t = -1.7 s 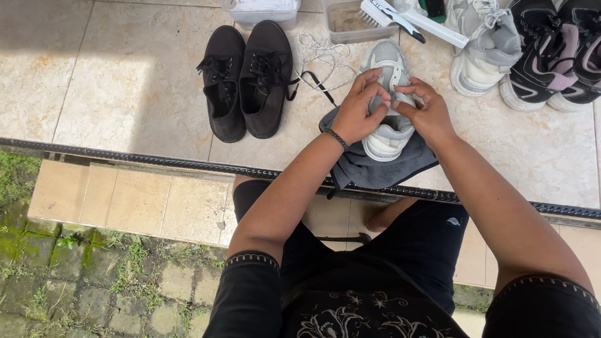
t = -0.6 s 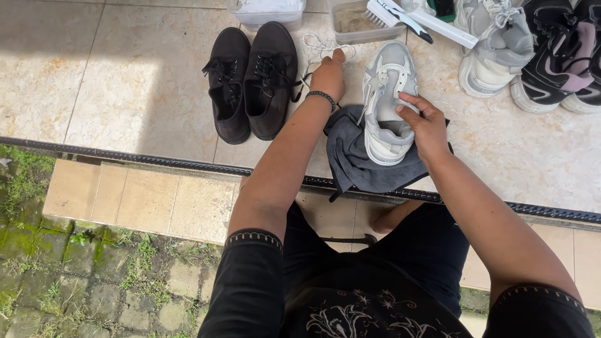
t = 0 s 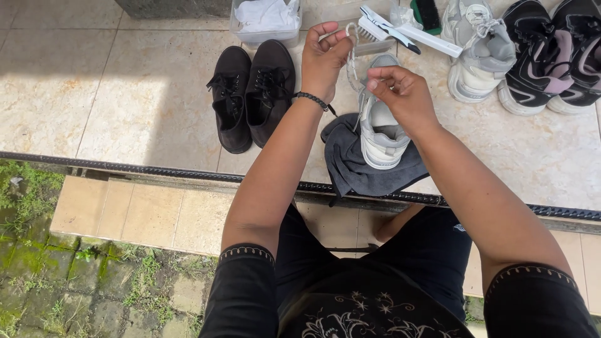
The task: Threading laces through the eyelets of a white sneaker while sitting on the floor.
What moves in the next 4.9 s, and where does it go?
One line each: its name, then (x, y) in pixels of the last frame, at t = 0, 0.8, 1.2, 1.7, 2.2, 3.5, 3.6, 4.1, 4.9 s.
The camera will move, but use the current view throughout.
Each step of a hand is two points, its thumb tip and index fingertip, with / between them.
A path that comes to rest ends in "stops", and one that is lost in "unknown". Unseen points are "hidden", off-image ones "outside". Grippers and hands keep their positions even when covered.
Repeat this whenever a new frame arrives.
white shoelace: (353, 61) (370, 53) (381, 61) (376, 59) (375, 62) (356, 51) stops
left hand: (351, 39)/(336, 27) (361, 63)/(362, 63) (383, 79)/(382, 77) (385, 79)/(379, 75) (384, 83)/(379, 79) (359, 65)/(357, 50) (361, 64)/(359, 53) (367, 68)/(365, 55) (365, 67)/(362, 55)
right hand: (369, 83)/(368, 73) (395, 54)/(395, 50) (393, 64)/(401, 61) (389, 66)/(403, 64) (386, 69)/(394, 71) (387, 80)/(396, 61) (387, 80)/(396, 61) (387, 79)/(397, 62) (389, 71)/(391, 61)

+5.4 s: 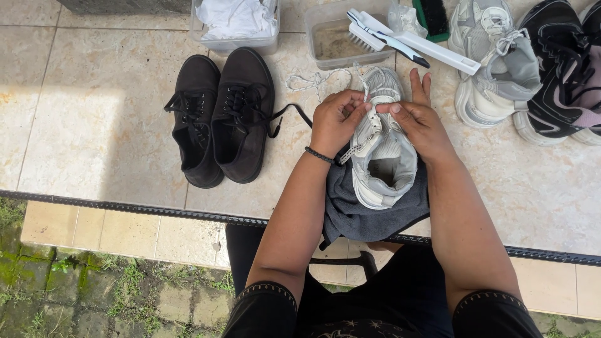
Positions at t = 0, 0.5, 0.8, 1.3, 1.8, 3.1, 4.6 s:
white shoelace: (340, 83) (340, 83) (340, 83) (337, 83) (336, 83) (351, 85) (463, 190)
left hand: (371, 106)/(367, 100) (368, 106)/(360, 108) (361, 114)/(357, 114) (366, 106)/(362, 107) (367, 111)/(366, 111) (367, 107)/(374, 88) (368, 114)/(367, 92)
right hand: (394, 105)/(380, 103) (384, 122)/(379, 101) (380, 124)/(377, 102) (375, 118)/(379, 102) (377, 114)/(378, 103) (392, 111)/(391, 115) (567, 309)/outside

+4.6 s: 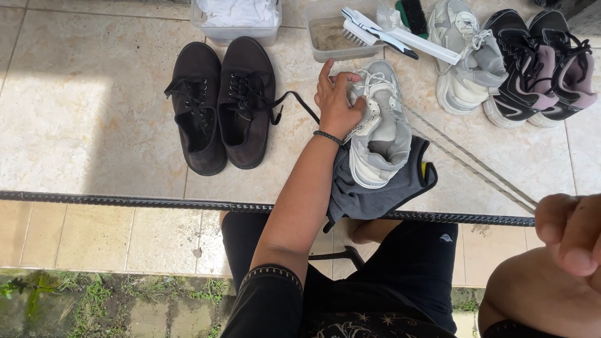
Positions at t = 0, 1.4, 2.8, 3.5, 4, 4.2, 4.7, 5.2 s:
white and grey sneaker: (378, 125) (390, 139) (399, 136) (399, 136) (399, 136) (399, 136) (401, 154) (391, 139)
white shoelace: (460, 155) (501, 158) (406, 151) (408, 170) (395, 153) (392, 148) (411, 127) (426, 137)
left hand: (360, 103)/(359, 82) (390, 130)/(396, 119) (410, 178)/(428, 173) (400, 164)/(420, 157) (361, 73)/(370, 70) (353, 63)/(356, 50) (387, 123)/(384, 83) (372, 100)/(358, 72)
right hand: (554, 243)/(586, 251) (585, 132)/(557, 126) (408, 116)/(405, 120) (399, 131)/(398, 134) (398, 140)/(397, 142) (400, 139)/(402, 142) (427, 103)/(431, 104) (432, 111)/(435, 111)

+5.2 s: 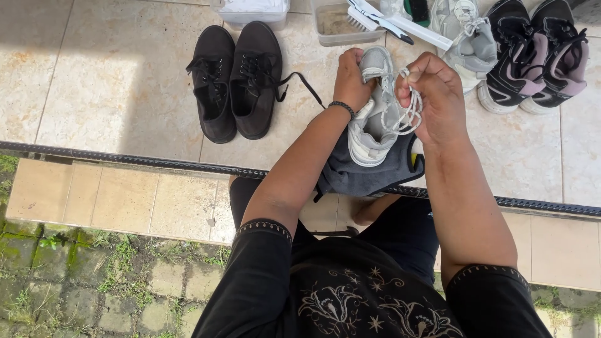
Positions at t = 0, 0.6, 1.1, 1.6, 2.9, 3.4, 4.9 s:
white shoelace: (405, 105) (407, 152) (386, 142) (391, 152) (447, 147) (444, 145) (433, 162)
left hand: (373, 79)/(360, 51) (367, 104)/(363, 77) (386, 102)/(377, 63) (379, 93)/(376, 80) (378, 96)/(387, 97) (376, 108)/(383, 105) (413, 195)/(415, 186)
right hand: (411, 82)/(413, 81) (420, 145)/(414, 151) (390, 150)/(391, 156) (396, 160)/(397, 166) (462, 142)/(461, 147) (457, 140)/(455, 145) (599, 80)/(578, 74)

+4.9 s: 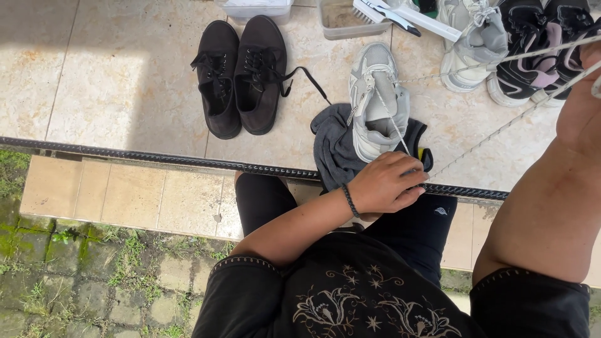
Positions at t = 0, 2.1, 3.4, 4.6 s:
white shoelace: (441, 155) hidden (393, 129) (349, 76)
left hand: (421, 188)/(424, 179) (369, 90)/(366, 71) (357, 77)/(365, 73) (206, 44)/(215, 43)

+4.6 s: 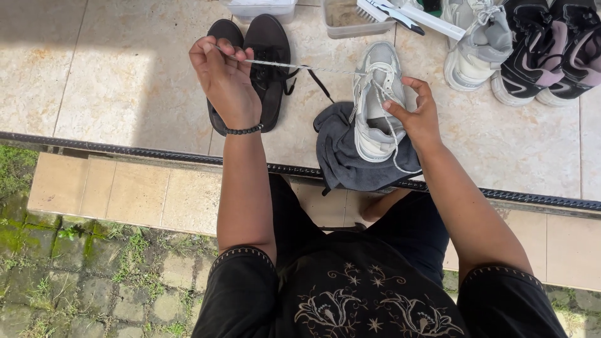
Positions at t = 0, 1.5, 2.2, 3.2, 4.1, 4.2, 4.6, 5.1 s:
white shoelace: (347, 77) (400, 91) (353, 66) (321, 102) (321, 102) (321, 103) (319, 105) (403, 74)
left hand: (207, 45)/(216, 44) (358, 64)/(361, 55) (305, 52)/(304, 59) (386, 72)/(390, 68) (382, 80)/(379, 86) (383, 79)/(380, 86) (388, 79)/(384, 85) (375, 98)/(365, 68)
right hand: (385, 103)/(402, 81) (422, 101)/(420, 107) (448, 46)/(442, 53) (396, 80)/(395, 71) (399, 81)/(397, 74) (399, 81)/(397, 74) (401, 75)/(397, 70) (594, 32)/(585, 31)

